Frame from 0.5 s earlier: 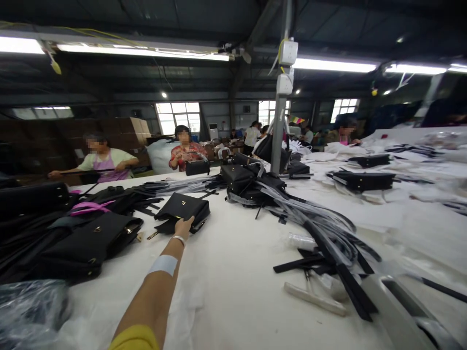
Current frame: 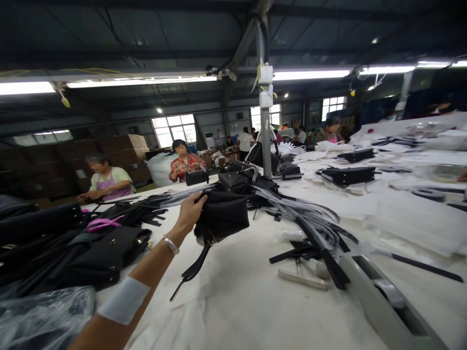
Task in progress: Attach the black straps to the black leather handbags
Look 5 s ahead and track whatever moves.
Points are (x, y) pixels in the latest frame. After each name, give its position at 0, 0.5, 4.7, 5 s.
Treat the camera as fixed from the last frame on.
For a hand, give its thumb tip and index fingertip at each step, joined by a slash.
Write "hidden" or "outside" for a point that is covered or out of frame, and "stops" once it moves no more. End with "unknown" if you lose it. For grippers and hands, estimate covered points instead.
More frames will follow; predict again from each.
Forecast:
black leather handbag: (221, 216) outside outside outside
black strap in plastic sleeve: hidden hidden (380, 261) outside
left hand: (208, 196)/(210, 196) (324, 333)/(331, 326) unknown

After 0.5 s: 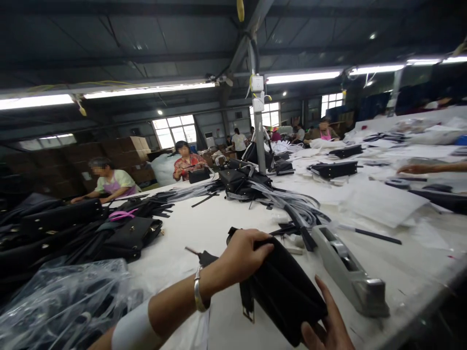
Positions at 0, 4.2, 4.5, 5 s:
black leather handbag: (281, 287) (268, 290) (277, 326) (277, 326)
black strap in plastic sleeve: hidden (306, 210) (296, 266) (302, 298)
left hand: (274, 247)/(281, 247) (296, 334)/(296, 336) (278, 250)/(292, 263) (272, 259)/(272, 258)
right hand: (312, 306)/(323, 283) (301, 205)/(304, 220) (314, 284)/(318, 302) outside/(333, 326)

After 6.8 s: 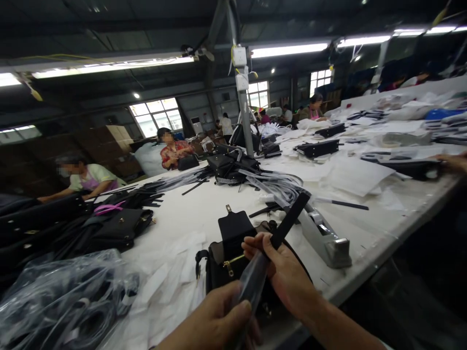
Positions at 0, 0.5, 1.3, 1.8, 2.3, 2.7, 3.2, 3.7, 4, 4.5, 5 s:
black leather handbag: (237, 267) (237, 267) (237, 267) (237, 267) (237, 242) (233, 242) (217, 253) (229, 272) (235, 283) (251, 301) (257, 296)
black strap in plastic sleeve: (255, 275) (245, 279) (248, 291) (249, 312) (232, 308) (220, 306) (225, 323) (226, 337) (229, 340) (228, 339) (233, 330)
left hand: (255, 297)/(257, 313) (241, 286)/(237, 309) (234, 311)/(249, 276) (258, 302)/(257, 321) (237, 304)/(240, 313) (225, 303)/(229, 316) (206, 348)/(226, 315) outside/(219, 333) outside/(219, 339) outside/(223, 340) (212, 346)/(229, 322)
right hand: (267, 232)/(260, 236) (295, 234)/(285, 237) (291, 253)/(285, 245) (284, 251)/(276, 246) (247, 221)/(242, 214) (242, 232)/(241, 227) (251, 240)/(250, 236) (261, 262)/(259, 260) (269, 280)/(266, 277) (288, 312)/(268, 300) (284, 324)/(275, 305)

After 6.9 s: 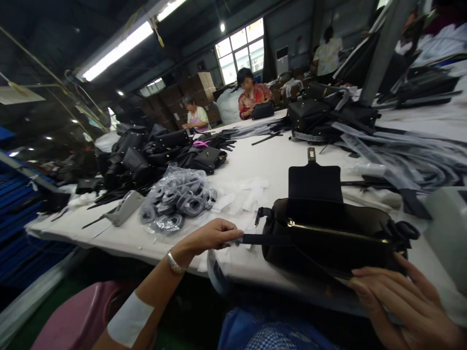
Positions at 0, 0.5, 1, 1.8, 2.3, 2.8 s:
black leather handbag: (332, 248) (329, 246) (326, 245) (327, 243) (328, 239) (333, 220)
black strap in plastic sleeve: (237, 239) (224, 242) (242, 243) (276, 257) (310, 263) (374, 246)
left hand: (248, 232)/(232, 244) (231, 235)/(216, 247) (248, 236)/(233, 248) (289, 246)/(261, 253) (357, 264)/(342, 269) (391, 248)/(346, 242)

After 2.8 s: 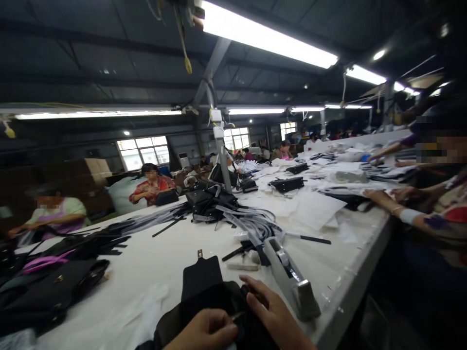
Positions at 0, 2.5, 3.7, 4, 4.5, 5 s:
black leather handbag: (208, 316) (210, 320) (201, 343) outside outside outside
black strap in plastic sleeve: (237, 326) hidden outside (240, 342) (233, 349) outside
left hand: (239, 321)/(226, 336) (236, 342)/(249, 341) outside (252, 348)/(257, 332) outside/(249, 345) outside
right hand: (245, 294)/(238, 279) outside/(244, 342) outside/(326, 345) outside/(236, 312) outside outside

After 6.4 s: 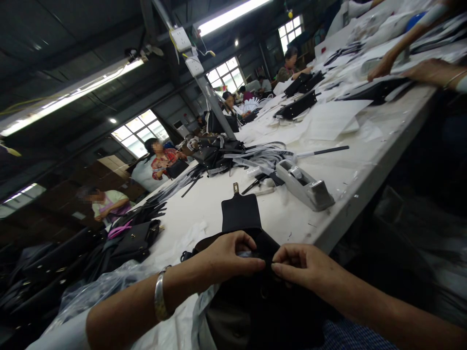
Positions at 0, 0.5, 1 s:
left hand: (267, 264)/(256, 251) (264, 274)/(265, 262) (264, 275)/(266, 261)
right hand: (269, 265)/(273, 269) (271, 271)/(279, 279) (272, 273)/(277, 272)

